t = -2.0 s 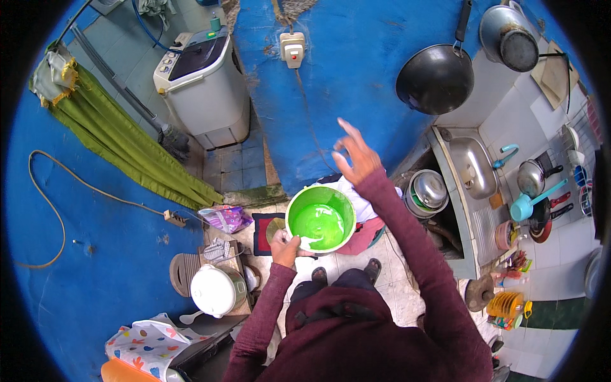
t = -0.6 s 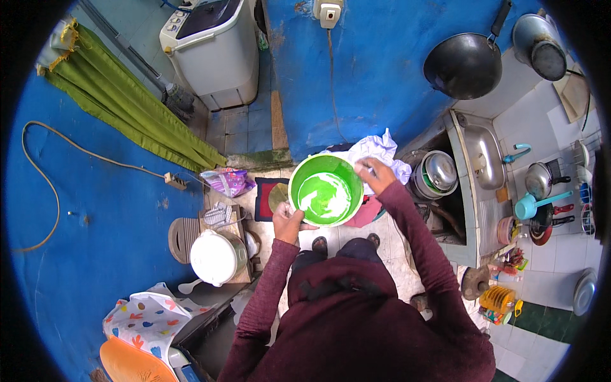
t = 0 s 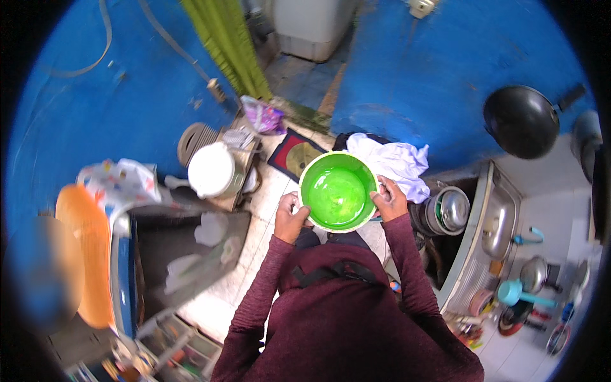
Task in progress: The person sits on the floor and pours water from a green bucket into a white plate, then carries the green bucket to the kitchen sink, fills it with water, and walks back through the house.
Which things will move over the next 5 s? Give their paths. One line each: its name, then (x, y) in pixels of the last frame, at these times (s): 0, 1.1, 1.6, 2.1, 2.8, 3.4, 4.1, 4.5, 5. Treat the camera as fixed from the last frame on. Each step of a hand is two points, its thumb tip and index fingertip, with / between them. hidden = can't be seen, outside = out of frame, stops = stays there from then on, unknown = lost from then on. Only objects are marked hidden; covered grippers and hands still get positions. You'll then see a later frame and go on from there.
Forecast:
green plastic bucket: (338, 192) (227, 344) (202, 370) (182, 373) (145, 360) (126, 353) (109, 345) (97, 329) (85, 313)
left hand: (307, 209)/(305, 201) (228, 362)/(233, 367) outside outside (155, 375)/(160, 378) (132, 365)/(137, 368) (113, 355)/(117, 358) (100, 339)/(103, 342) (87, 323)/(90, 326)
right hand: (375, 196)/(378, 179) (236, 325)/(221, 314) (198, 353)/(187, 346) (174, 357)/(164, 350) (138, 346)/(131, 339) (121, 342)/(115, 335) (106, 335)/(101, 328) (94, 318)/(91, 312) (83, 302)/(79, 296)

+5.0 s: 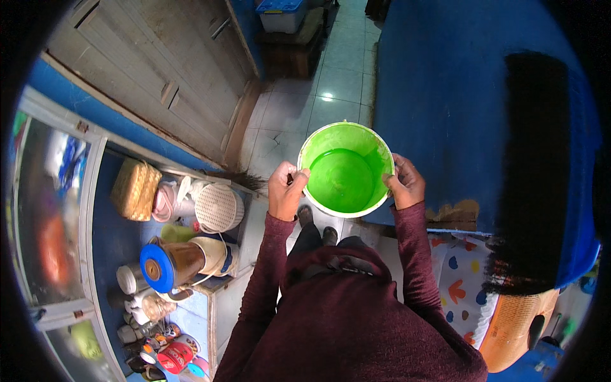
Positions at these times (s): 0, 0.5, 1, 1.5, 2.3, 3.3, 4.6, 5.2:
green plastic bucket: (346, 170) (335, 114) (327, 72) (340, 36) (354, 9) outside outside outside
left hand: (305, 171)/(299, 181) (299, 115)/(296, 121) (297, 70)/(290, 74) (315, 33)/(309, 36) (335, 6)/(330, 7) outside outside outside
right hand: (387, 176)/(390, 156) (371, 126)/(375, 112) (360, 83)/(365, 74) (367, 44)/(371, 39) (374, 15)/(377, 13) outside outside outside

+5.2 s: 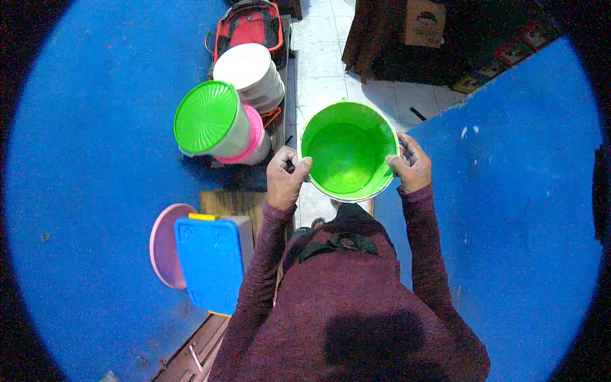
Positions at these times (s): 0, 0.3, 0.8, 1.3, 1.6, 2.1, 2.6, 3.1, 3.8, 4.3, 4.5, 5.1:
green plastic bucket: (348, 151) (350, 97) (344, 40) (330, 2) outside outside outside outside outside outside outside outside
left hand: (309, 157)/(299, 164) (314, 103)/(304, 109) (314, 45)/(306, 49) (305, 4)/(300, 6) outside outside outside outside outside outside outside outside
right hand: (390, 157)/(397, 133) (392, 103)/(395, 83) (378, 47)/(380, 34) (359, 5)/outside outside outside outside outside outside outside outside outside

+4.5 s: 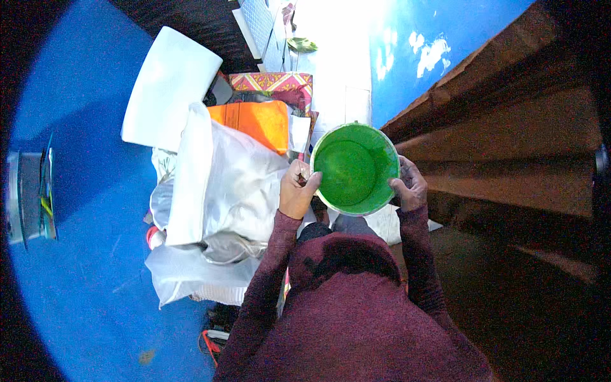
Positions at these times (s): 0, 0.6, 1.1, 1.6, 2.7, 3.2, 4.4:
green plastic bucket: (354, 169) (362, 75) (366, 31) (365, 8) outside outside outside
left hand: (318, 174)/(310, 178) (330, 77)/(323, 81) (336, 33)/(331, 34) (339, 6)/(334, 7) outside outside outside
right hand: (392, 180)/(397, 157) (397, 85)/(399, 72) (396, 38)/(397, 31) (393, 16)/(394, 13) (387, 1)/outside outside outside

